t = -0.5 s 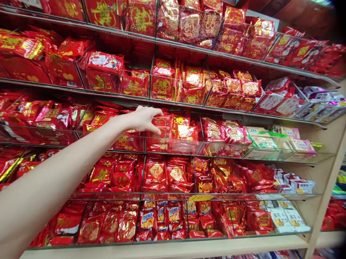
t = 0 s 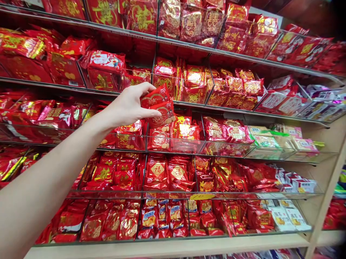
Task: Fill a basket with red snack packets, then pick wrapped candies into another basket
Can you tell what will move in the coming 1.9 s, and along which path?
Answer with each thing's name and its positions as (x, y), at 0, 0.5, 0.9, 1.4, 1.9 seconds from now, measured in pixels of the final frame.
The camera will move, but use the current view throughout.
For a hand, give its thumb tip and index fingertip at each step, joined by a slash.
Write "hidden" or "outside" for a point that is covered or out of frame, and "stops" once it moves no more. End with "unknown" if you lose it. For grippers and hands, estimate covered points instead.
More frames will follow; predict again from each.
red snack packet with round emblem: (159, 106) (184, 226) (179, 258) outside outside
left hand: (163, 116)/(160, 100) (184, 236)/(182, 210) (179, 256)/(179, 229) (168, 233)/(176, 229) outside/(175, 243)

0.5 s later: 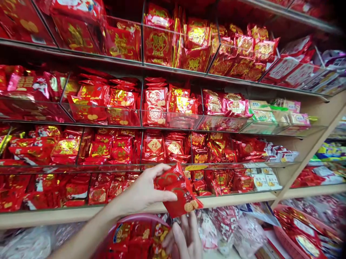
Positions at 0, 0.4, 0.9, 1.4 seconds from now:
red snack packet with round emblem: (178, 191) (173, 213) (171, 217) (166, 226)
left hand: (177, 197)/(176, 178) (173, 211)/(174, 193) (164, 196)/(171, 193) (163, 224)/(170, 203)

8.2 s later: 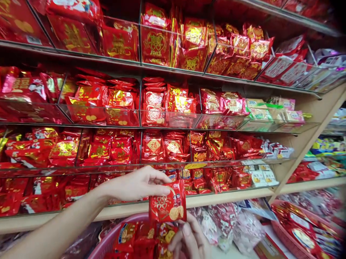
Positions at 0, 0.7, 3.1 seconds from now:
red snack packet with round emblem: (168, 202) (160, 226) hidden
left hand: (172, 190)/(175, 192) (164, 217)/(166, 217) (142, 112)/(138, 118)

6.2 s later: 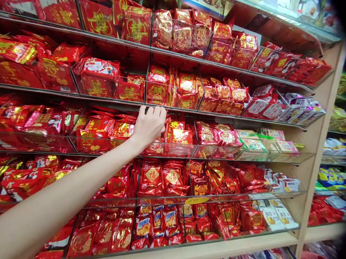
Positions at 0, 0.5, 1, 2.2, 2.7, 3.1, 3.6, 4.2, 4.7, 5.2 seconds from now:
small stack of red snack packets: hidden (176, 200) outside outside outside outside outside outside outside outside
left hand: (162, 122)/(163, 112) (166, 212)/(169, 185) outside outside/(140, 230) outside/(143, 240) outside outside outside/(134, 247) outside outside

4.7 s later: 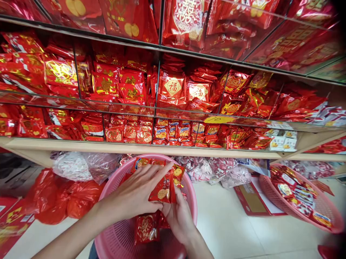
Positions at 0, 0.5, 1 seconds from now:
small stack of red snack packets: (163, 187) (159, 185) (149, 229)
left hand: (159, 201)/(173, 163) (156, 197)/(167, 161) (133, 241)/(154, 199)
right hand: (173, 183)/(162, 179) (176, 183)/(162, 176) (188, 205)/(189, 191)

